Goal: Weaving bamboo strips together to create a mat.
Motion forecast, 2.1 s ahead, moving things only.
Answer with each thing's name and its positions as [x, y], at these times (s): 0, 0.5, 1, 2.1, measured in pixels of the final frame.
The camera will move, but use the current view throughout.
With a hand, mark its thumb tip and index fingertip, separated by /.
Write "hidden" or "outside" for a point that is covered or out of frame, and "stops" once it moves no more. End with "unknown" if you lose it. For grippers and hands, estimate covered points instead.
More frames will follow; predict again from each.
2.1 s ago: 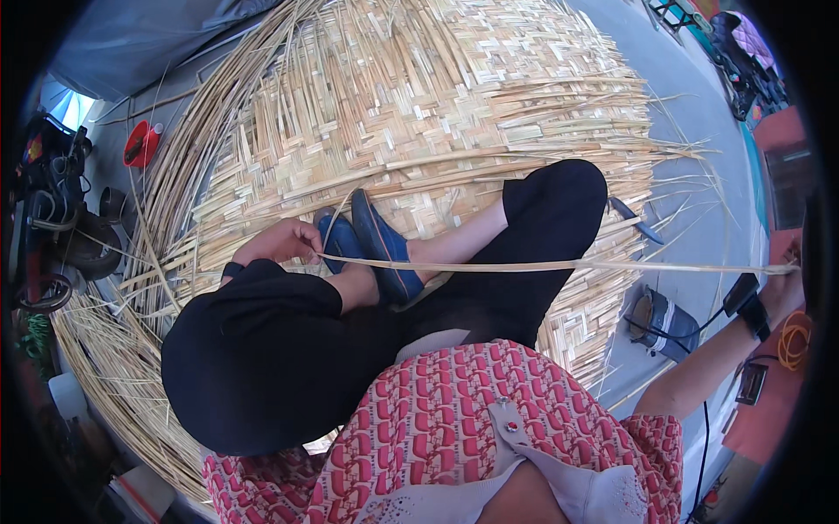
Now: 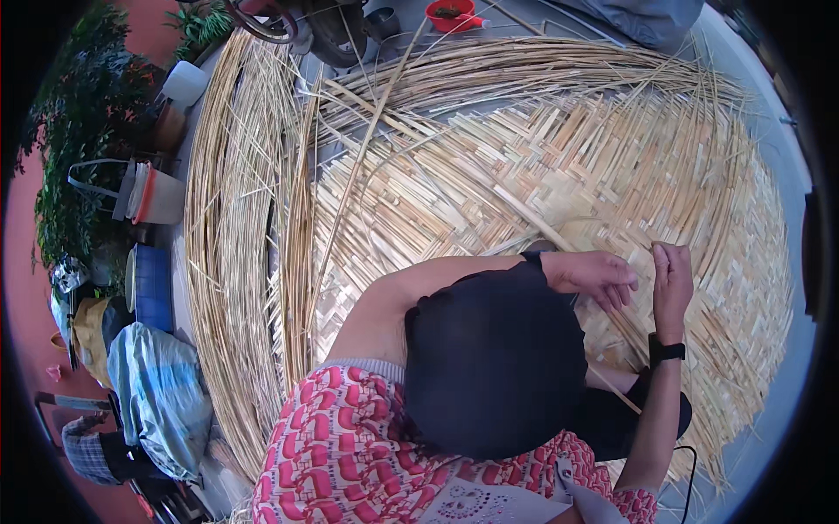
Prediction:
long flexible bamboo strip: hidden [664, 192] [646, 285] [539, 196]
left hand: [632, 281]/[627, 298] [566, 91]/[598, 99] [325, 108]/[325, 106] [334, 162]/[330, 156]
right hand: [659, 249]/[660, 246] [709, 339]/[717, 321] [732, 381]/[740, 366] [643, 288]/[646, 284]

